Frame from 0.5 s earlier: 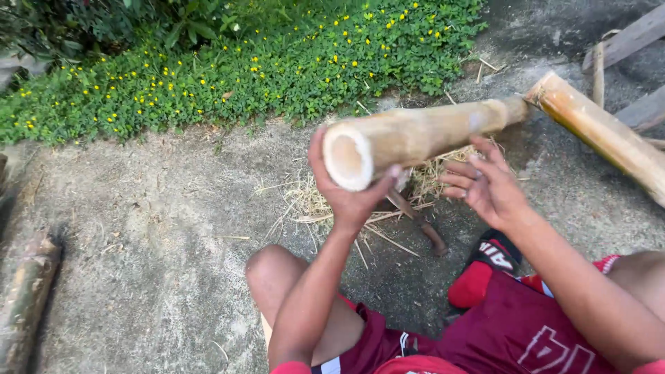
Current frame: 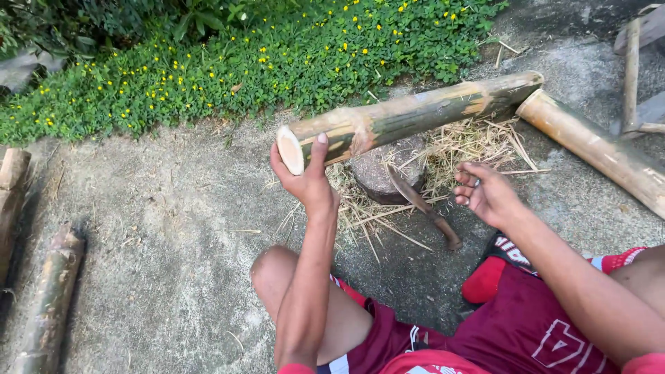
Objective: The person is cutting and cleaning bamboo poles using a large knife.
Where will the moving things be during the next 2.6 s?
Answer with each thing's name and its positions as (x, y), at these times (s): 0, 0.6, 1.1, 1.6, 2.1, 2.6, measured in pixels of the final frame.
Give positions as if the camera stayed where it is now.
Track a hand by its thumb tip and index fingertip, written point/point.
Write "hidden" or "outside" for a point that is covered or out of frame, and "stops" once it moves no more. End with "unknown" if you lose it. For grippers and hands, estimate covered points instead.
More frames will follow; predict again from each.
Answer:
long partly peeled green bamboo pole: (410, 116) (405, 205) (470, 132) (467, 72) (246, 118) (248, 109)
left hand: (319, 141)/(277, 137) (336, 319)/(279, 236) (296, 233)/(262, 196) (391, 166)/(349, 120) (310, 132)/(229, 124) (313, 147)/(272, 110)
right hand: (467, 165)/(460, 169) (496, 140)/(459, 142) (619, 76)/(597, 52) (456, 88)/(571, 41) (366, 275)/(362, 250) (316, 276)/(319, 270)

